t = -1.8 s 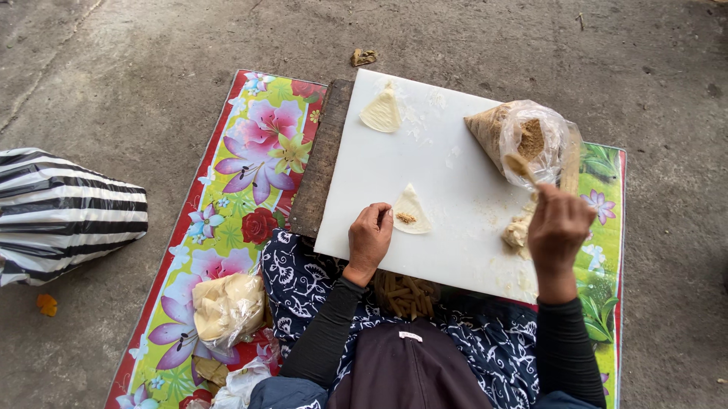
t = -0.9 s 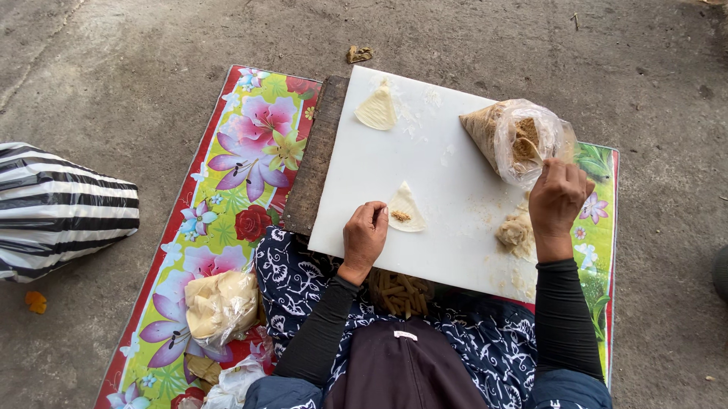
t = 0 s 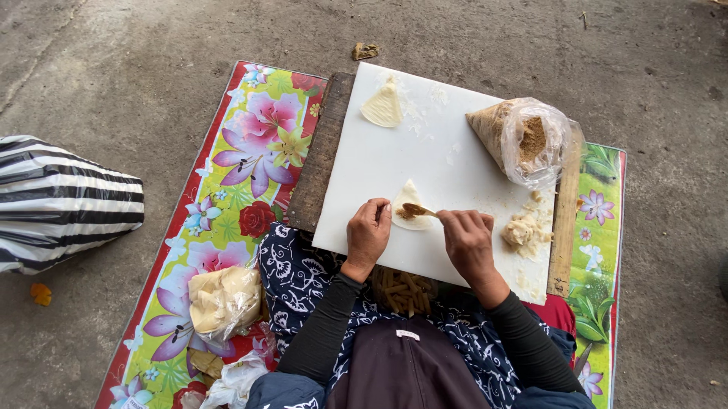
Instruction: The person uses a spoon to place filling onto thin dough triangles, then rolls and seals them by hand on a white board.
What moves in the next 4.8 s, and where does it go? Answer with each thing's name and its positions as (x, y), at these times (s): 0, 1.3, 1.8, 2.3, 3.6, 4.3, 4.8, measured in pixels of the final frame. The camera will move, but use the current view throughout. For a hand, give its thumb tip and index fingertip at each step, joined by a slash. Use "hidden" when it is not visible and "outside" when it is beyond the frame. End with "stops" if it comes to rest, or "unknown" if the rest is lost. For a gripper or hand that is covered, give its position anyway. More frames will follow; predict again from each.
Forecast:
small plastic spoon: (424, 211) (537, 164) (531, 162) stops
left hand: (388, 206)/(386, 203) (393, 210)/(393, 200) (398, 213)/(397, 203) (399, 214)/(401, 208) (400, 238)/(403, 228) (398, 226)/(397, 219) (401, 233)/(397, 225)
right hand: (442, 219)/(440, 212) (551, 169)/(558, 166) (423, 223)/(423, 212) (411, 219)/(410, 213) (413, 235)/(412, 228) (410, 228)/(408, 222) (407, 232)/(406, 226)

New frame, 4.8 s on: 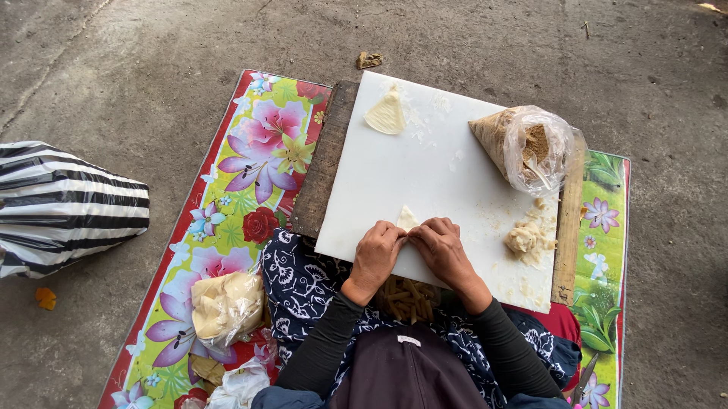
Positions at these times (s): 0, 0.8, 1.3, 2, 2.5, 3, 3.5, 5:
thin dough triangle: (406, 224) (404, 221) (404, 218) (405, 216) (404, 202) (404, 200) (408, 261) hidden
thin dough triangle: (387, 112) (387, 112) (387, 112) (387, 112) (387, 112) (387, 112) (387, 112) (414, 205)
left hand: (406, 241)/(402, 233) (404, 233)/(395, 230) (404, 231)/(398, 227) (398, 218)/(392, 215) (384, 216)/(384, 209) (383, 217)/(381, 207) (370, 197)/(367, 193) (413, 202)/(412, 197)
right hand: (411, 240)/(411, 234) (412, 236)/(411, 229) (412, 234)/(410, 226) (409, 235)/(410, 218) (388, 216)/(409, 180) (408, 213)/(412, 188) (411, 270)/(412, 261) (555, 186)/(561, 186)

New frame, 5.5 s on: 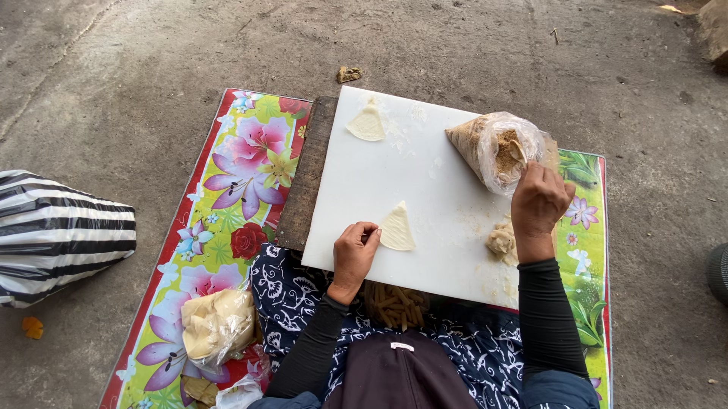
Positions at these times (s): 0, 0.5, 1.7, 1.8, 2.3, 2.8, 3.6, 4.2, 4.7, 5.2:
small plastic spoon: (521, 153) (522, 159) (407, 234) (407, 234) (426, 227) (529, 158) (516, 167) stops
left hand: (379, 231)/(377, 230) (378, 232)/(376, 231) (377, 232)/(375, 231) (376, 232)/(374, 231) (377, 232)/(375, 230) (375, 228)/(374, 222) (387, 234)/(385, 226) (390, 237)/(388, 230) (390, 249)/(389, 233) (394, 236)/(391, 229)
right hand: (528, 167)/(530, 173) (533, 176)/(533, 176) (431, 244)/(425, 236) (432, 242)/(426, 236) (445, 235)/(445, 230) (541, 162)/(546, 162) (405, 241)/(397, 233) (397, 239)/(396, 231) (403, 243)/(396, 232) (402, 231)/(402, 227)

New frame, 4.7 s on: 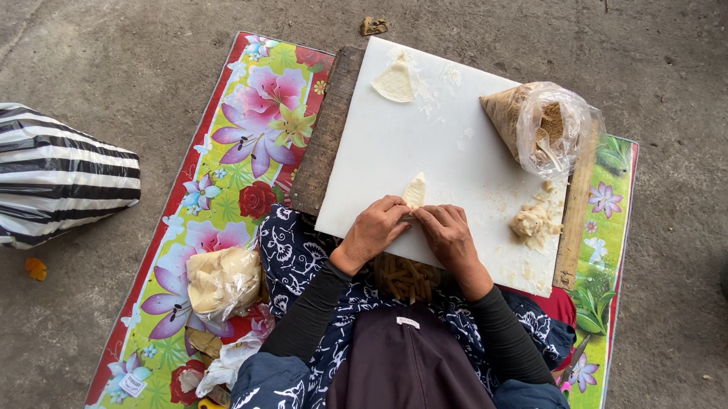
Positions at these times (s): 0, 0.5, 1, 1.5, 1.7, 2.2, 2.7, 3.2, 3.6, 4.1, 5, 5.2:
thin dough triangle: (414, 195) (416, 194) (416, 188) (417, 187) (416, 185) (416, 184) (415, 180) (413, 179) (414, 167) (417, 161) (412, 260) hidden
left hand: (407, 226)/(408, 209) (412, 212)/(409, 204) (410, 196)/(406, 193) (408, 201)/(407, 196) (409, 198)/(404, 194) (409, 196)/(402, 192) (409, 185)/(402, 184) (406, 179)/(398, 179) (395, 164)/(393, 166) (394, 163)/(393, 164) (380, 89)/(366, 87) (391, 81)/(375, 74)
right hand: (421, 221)/(416, 209) (421, 208)/(422, 204) (421, 201)/(419, 196) (417, 204)/(419, 196) (415, 201)/(418, 200) (415, 199)/(418, 195) (419, 193)/(419, 190) (418, 202)/(421, 181) (399, 181)/(425, 147) (415, 175)/(427, 145) (420, 265)/(420, 253) (427, 265)/(430, 247)

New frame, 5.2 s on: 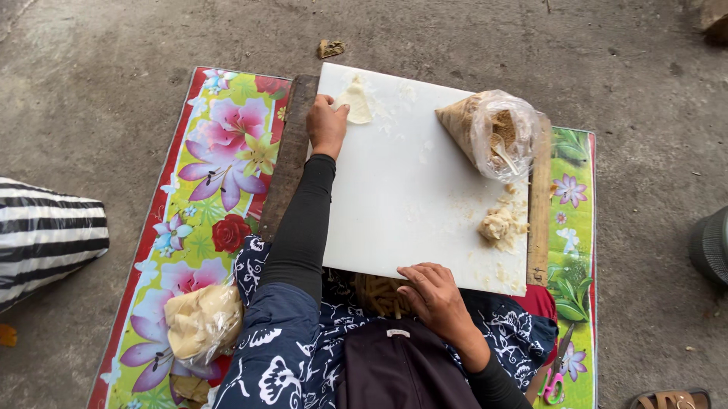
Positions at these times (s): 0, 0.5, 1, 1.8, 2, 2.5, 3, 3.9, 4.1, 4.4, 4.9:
small plastic spoon: (504, 156) (499, 155) (509, 143) (514, 153) (515, 157) (395, 221) (391, 228) (406, 220) (457, 194) (514, 146) (505, 161)
thin dough triangle: (355, 103) (356, 113) (408, 201) (384, 224) stops
left hand: (348, 105)/(331, 101) (350, 114)/(335, 103) (407, 193)/(410, 192) (367, 223)/(363, 221) (362, 225)/(359, 223) (360, 226)/(358, 223) (360, 225)/(358, 222) (362, 225)/(358, 221) stops
right hand: (402, 289)/(403, 270) (503, 165)/(517, 157) (523, 159)/(522, 159) (532, 159)/(530, 159) (535, 169)/(532, 166) (419, 225)/(415, 222) (419, 238)/(411, 231) (429, 233)/(428, 228) (476, 211)/(479, 209) (536, 161)/(542, 156) (408, 244)/(407, 235)

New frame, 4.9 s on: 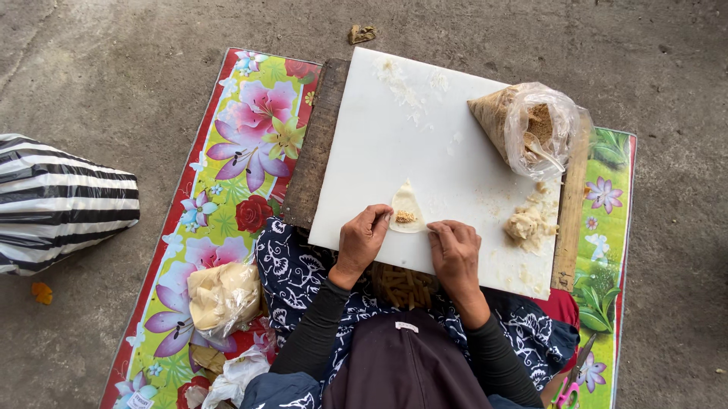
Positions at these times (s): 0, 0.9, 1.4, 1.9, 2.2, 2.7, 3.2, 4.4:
thin dough triangle: (406, 211) (406, 206) (406, 203) (406, 201) (405, 202) (407, 201) (405, 198) (405, 192)
left hand: (388, 215)/(388, 207) (399, 219)/(399, 211) (400, 221)/(400, 214) (399, 224)/(401, 213) (402, 232)/(401, 215) (401, 229)/(401, 214) (406, 216)/(401, 210) (401, 207)/(395, 203)
right hand: (432, 232)/(432, 223) (419, 223)/(418, 214) (410, 224)/(411, 216) (410, 226)/(406, 215) (414, 230)/(408, 215) (415, 225)/(411, 216) (412, 214)/(413, 209) (409, 211)/(408, 208)

